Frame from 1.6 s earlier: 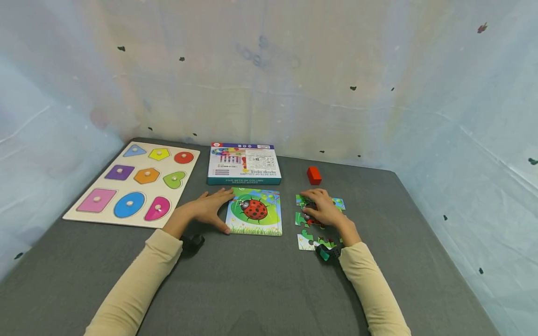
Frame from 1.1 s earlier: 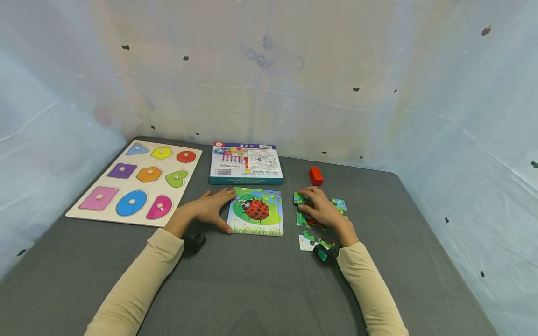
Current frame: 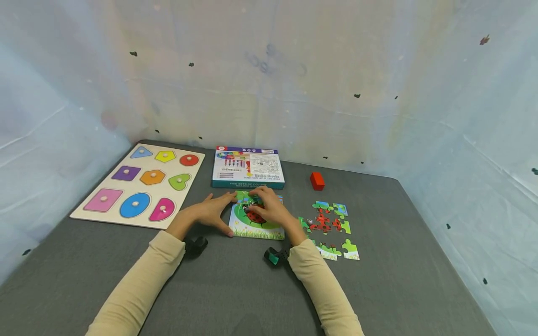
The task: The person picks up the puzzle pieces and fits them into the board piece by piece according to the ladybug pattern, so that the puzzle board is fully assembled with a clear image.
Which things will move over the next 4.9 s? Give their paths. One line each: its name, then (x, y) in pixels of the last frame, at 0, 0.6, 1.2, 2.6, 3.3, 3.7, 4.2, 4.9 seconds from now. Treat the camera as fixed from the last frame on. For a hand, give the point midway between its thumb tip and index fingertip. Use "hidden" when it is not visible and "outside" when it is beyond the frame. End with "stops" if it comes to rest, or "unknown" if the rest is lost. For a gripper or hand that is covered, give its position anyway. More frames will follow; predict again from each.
blue and green edge puzzle piece: (322, 206) (322, 206) (322, 206) (322, 206) (322, 206) (321, 206) (308, 200) (270, 196)
right hand: (245, 202) (239, 203) (238, 203) (307, 200) (321, 208) (321, 208) (306, 202) (266, 198)

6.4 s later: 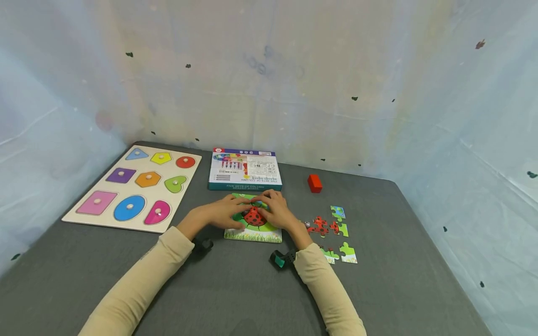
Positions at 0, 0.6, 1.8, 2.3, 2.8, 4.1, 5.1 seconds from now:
blue sky corner puzzle piece: (338, 212) (338, 212) (337, 212) (335, 210) (310, 200) (271, 204) (271, 202)
left hand: (245, 217) (246, 222) (245, 221) (247, 222) (250, 221) (259, 222) (248, 218)
right hand: (250, 206) (262, 202) (336, 214) (333, 212) (306, 202) (264, 210) (264, 212)

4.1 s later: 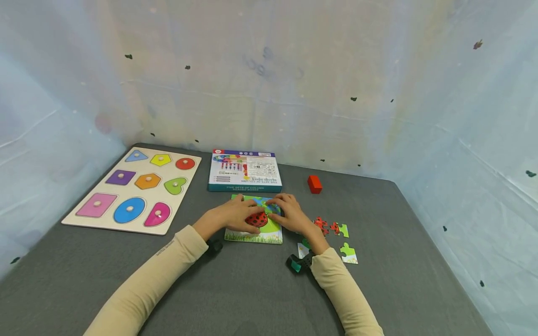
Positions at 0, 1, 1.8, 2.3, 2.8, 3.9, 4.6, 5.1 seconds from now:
green puzzle piece with ladybug face: hidden hidden hidden hidden (302, 225) (293, 221) (253, 214) (240, 216)
left hand: (259, 223) (248, 219) (235, 221) stops
right hand: (264, 211) (264, 213) (269, 209) (270, 209) (300, 222) (292, 223) (253, 217) (239, 218)

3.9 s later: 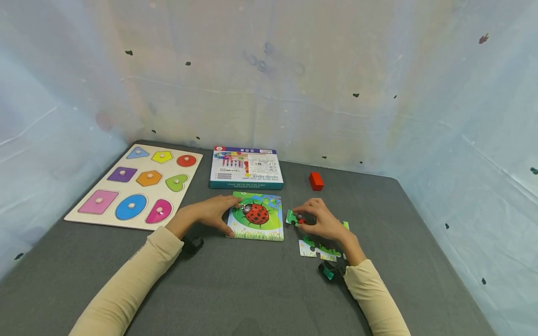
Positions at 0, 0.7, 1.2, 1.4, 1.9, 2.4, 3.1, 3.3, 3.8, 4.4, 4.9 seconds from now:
green puzzle piece with ladybug face: (294, 218) (254, 212) (241, 213) stops
right hand: (293, 220) (254, 214) (240, 215) (240, 215) (240, 214) (244, 216) (244, 216) (245, 216) (288, 210) (320, 225) (319, 225)

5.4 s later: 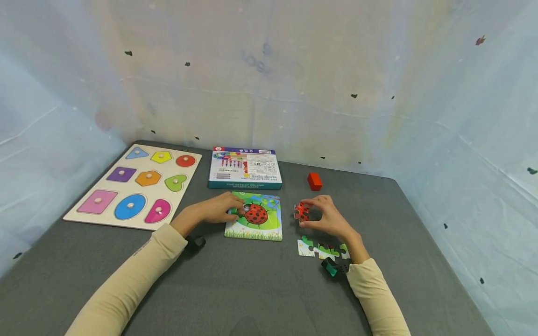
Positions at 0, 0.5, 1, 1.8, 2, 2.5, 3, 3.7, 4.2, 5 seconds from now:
red spotted ladybug body puzzle piece: (301, 212) (262, 211) (254, 214) stops
right hand: (298, 215) (261, 211) (251, 216) (251, 216) (251, 216) (251, 217) (251, 217) (251, 217) (250, 217) (307, 207)

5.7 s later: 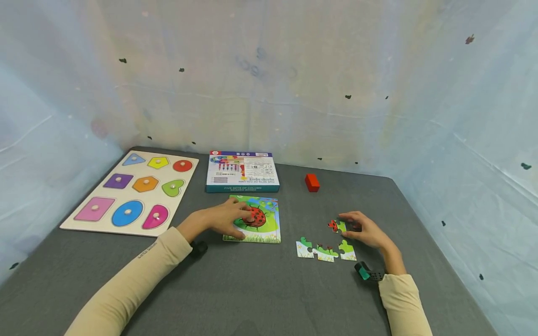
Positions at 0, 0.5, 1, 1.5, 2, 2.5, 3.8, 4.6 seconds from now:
red and lime green edge puzzle piece: (337, 227) (337, 227) (313, 217) (275, 217) (269, 218) stops
left hand: (245, 232) (245, 232) (246, 231) (247, 229) (249, 229) (250, 229) (245, 229) (234, 228)
right hand: (340, 226) (338, 228) (311, 220) (274, 219) (264, 220) stops

